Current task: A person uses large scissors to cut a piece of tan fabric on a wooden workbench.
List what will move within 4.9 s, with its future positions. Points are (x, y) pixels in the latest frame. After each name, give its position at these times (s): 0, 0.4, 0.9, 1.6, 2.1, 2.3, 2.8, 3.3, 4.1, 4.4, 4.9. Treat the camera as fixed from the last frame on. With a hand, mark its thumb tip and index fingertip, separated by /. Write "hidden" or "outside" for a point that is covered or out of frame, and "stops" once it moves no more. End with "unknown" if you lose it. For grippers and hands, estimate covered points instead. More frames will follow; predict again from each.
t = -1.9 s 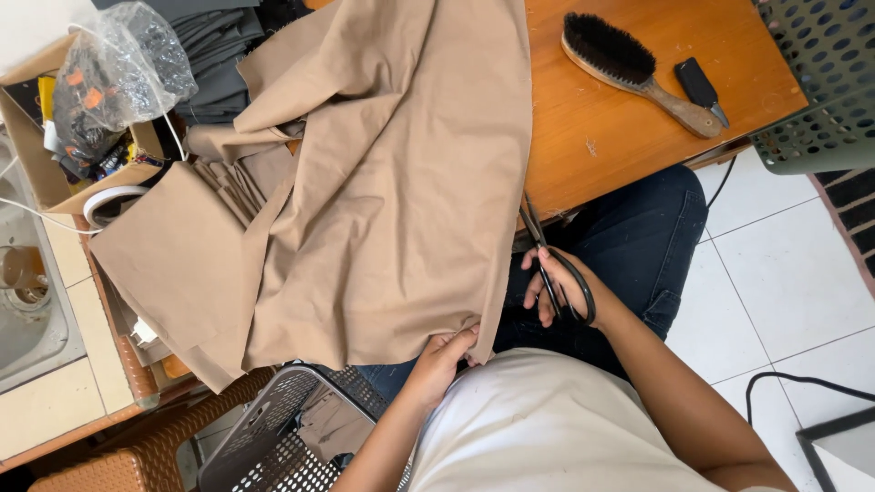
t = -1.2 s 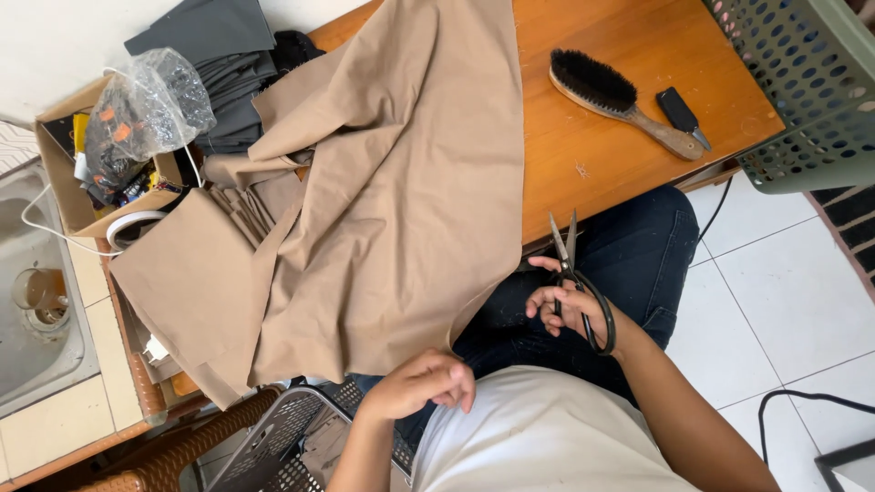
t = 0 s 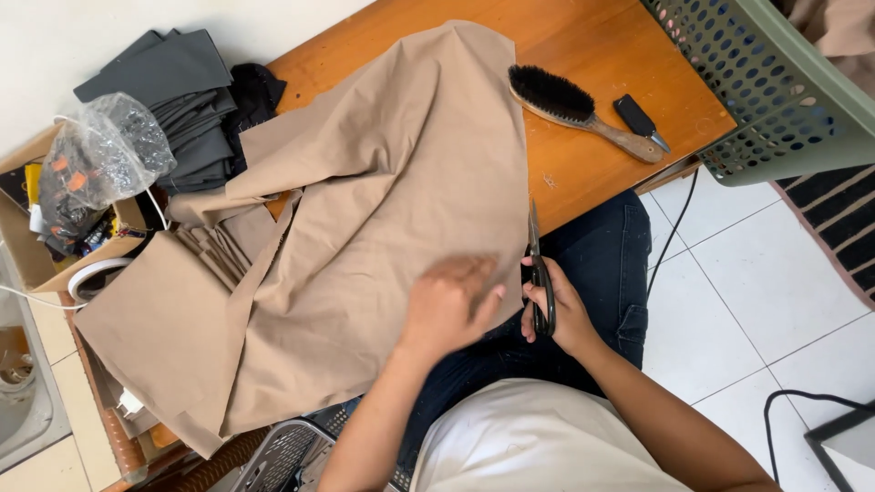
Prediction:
large black-handled scissors: (539, 269) (537, 264) (528, 276) (529, 265) (524, 261) (523, 262) (520, 262) stops
large tan fabric piece: (390, 232) (380, 230) (369, 247) (373, 238) (374, 240) (373, 242) (372, 243) (372, 243) (372, 243) (372, 242) hidden
left hand: (505, 296)/(501, 263) (444, 224)/(414, 180) (453, 233)/(424, 204) (482, 224)/(445, 184) (482, 227)/(444, 188) stops
right hand: (527, 283)/(520, 263) (529, 278)/(522, 248) (526, 292)/(512, 260) (526, 279)/(524, 276) (522, 270)/(522, 272) (519, 272)/(519, 273) (515, 272)/(516, 276) (518, 271)/(518, 272) (516, 271)/(518, 271) stops

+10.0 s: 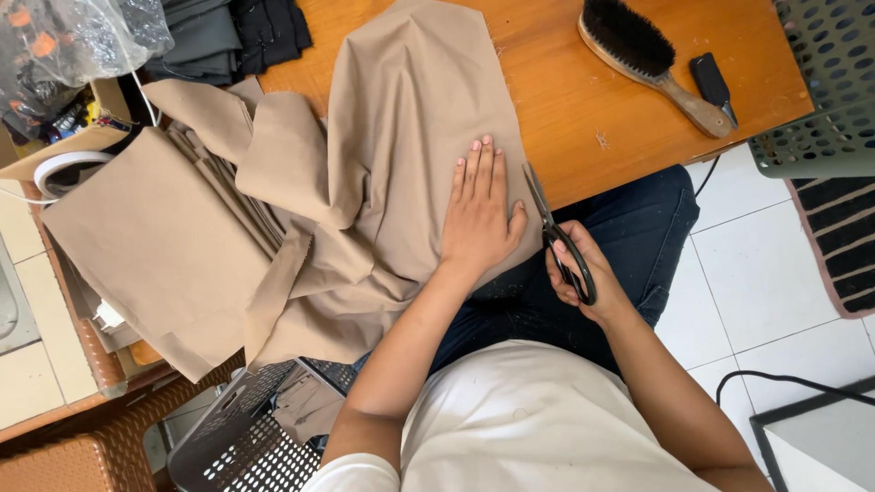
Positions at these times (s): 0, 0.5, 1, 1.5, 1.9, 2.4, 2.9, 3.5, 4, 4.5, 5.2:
large black-handled scissors: (554, 232) (566, 234) (559, 247) (551, 230) (548, 223) (547, 223) (547, 226) (547, 218) stops
left hand: (520, 205)/(500, 153) (551, 232)/(506, 154) (531, 227)/(513, 216) stops
right hand: (557, 241)/(549, 240) (566, 240)/(561, 243) (562, 255)/(555, 255) (550, 232)/(545, 239) (547, 229)/(543, 237) (546, 229)/(542, 239) (542, 231)/(537, 237) (550, 222)/(538, 225) (549, 222)/(541, 227) (541, 221)/(536, 233) (539, 220)/(537, 233)

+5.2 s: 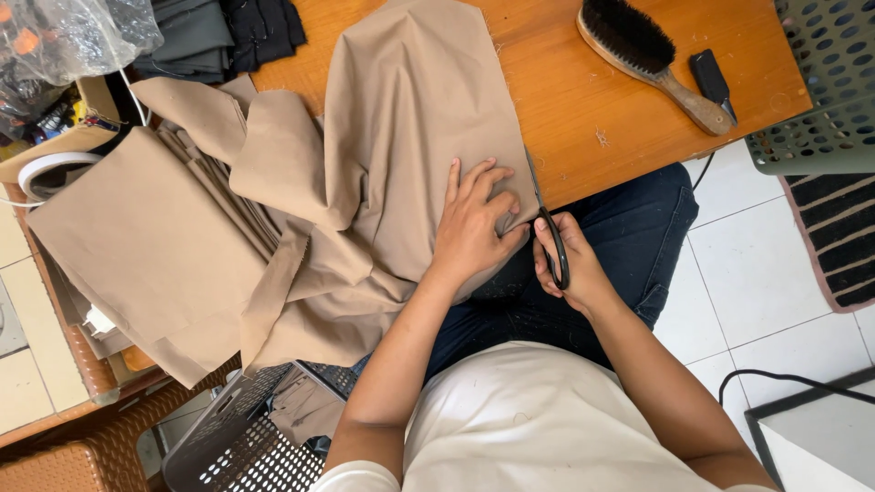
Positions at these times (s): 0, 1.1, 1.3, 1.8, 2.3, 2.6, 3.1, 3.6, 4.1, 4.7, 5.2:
large black-handled scissors: (545, 216) (551, 235) (554, 242) (559, 249) (555, 259) (554, 257) (550, 253) (544, 236) (541, 232) (545, 237) (545, 241)
large tan fabric piece: (391, 195) (391, 215) (394, 212) (405, 200) (407, 214) (411, 208) (405, 208) stops
left hand: (526, 228)/(512, 214) (530, 250)/(521, 242) (531, 235)/(519, 231) (530, 206)/(493, 111) (523, 254)/(470, 159) (508, 184)/(501, 136) (512, 199)/(491, 147) stops
right hand: (539, 219)/(537, 232) (550, 240)/(537, 232) (553, 237)/(534, 279) (557, 251)/(530, 247) (556, 265)/(531, 268) (557, 263)/(534, 269) (550, 255)/(528, 265) (539, 236)/(522, 250) (537, 231)/(519, 247) (539, 235)/(523, 253) (537, 242)/(527, 256)

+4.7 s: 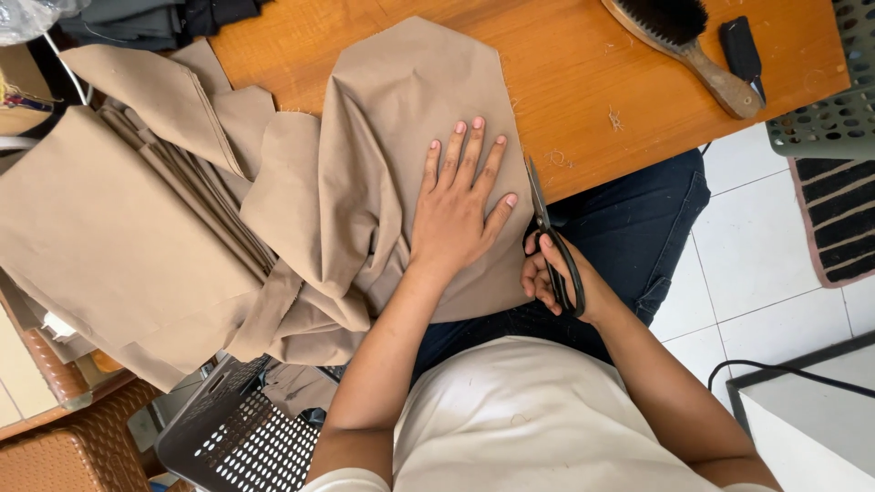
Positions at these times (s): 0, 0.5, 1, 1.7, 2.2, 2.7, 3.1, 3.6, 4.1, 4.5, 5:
large black-handled scissors: (548, 234) (549, 241) (547, 241) (551, 246) (547, 238) (544, 234) (544, 229) (543, 219) stops
right hand: (543, 233)/(524, 249) (541, 242)/(528, 255) (540, 239)/(523, 258) (546, 243)/(528, 258) (544, 233)/(525, 254) (540, 229)/(521, 255) (543, 225)/(521, 252) (537, 209)/(520, 238) stops

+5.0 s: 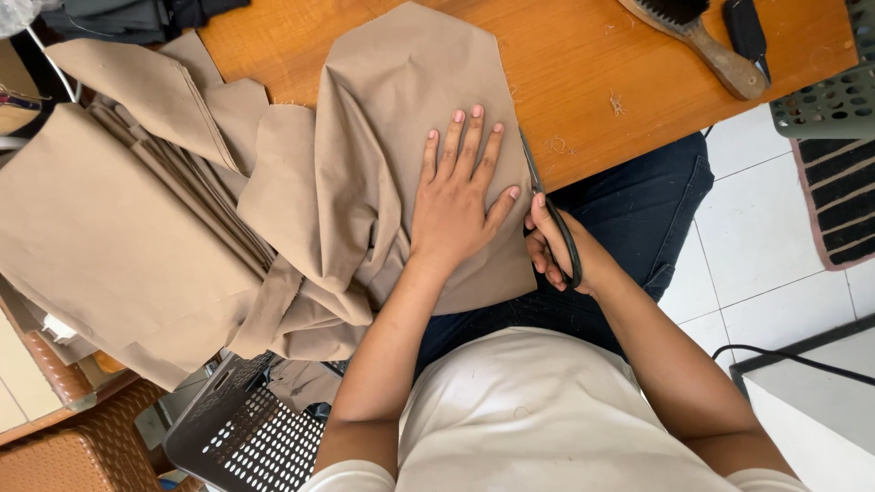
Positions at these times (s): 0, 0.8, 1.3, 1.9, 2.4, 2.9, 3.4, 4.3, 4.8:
large black-handled scissors: (544, 202) (541, 198) (541, 200) (544, 233) (542, 222) (543, 218) (542, 216) stops
large tan fabric piece: (387, 195) (389, 198) (389, 198) (394, 230) (390, 223) stops
left hand: (518, 189)/(503, 127) (521, 194)/(502, 130) (521, 194)/(502, 130) (518, 226)/(495, 168) (507, 186)/(478, 128) (512, 188)/(505, 130) (512, 186)/(503, 130) (513, 187)/(489, 127) (513, 187)/(476, 125)
right hand: (540, 194)/(524, 225) (535, 182)/(519, 222) (535, 185)/(520, 222) (545, 222)/(525, 252) (540, 212)/(518, 244) (537, 208)/(518, 239) (533, 198)/(518, 238) (532, 198)/(515, 232) (540, 193)/(519, 235)

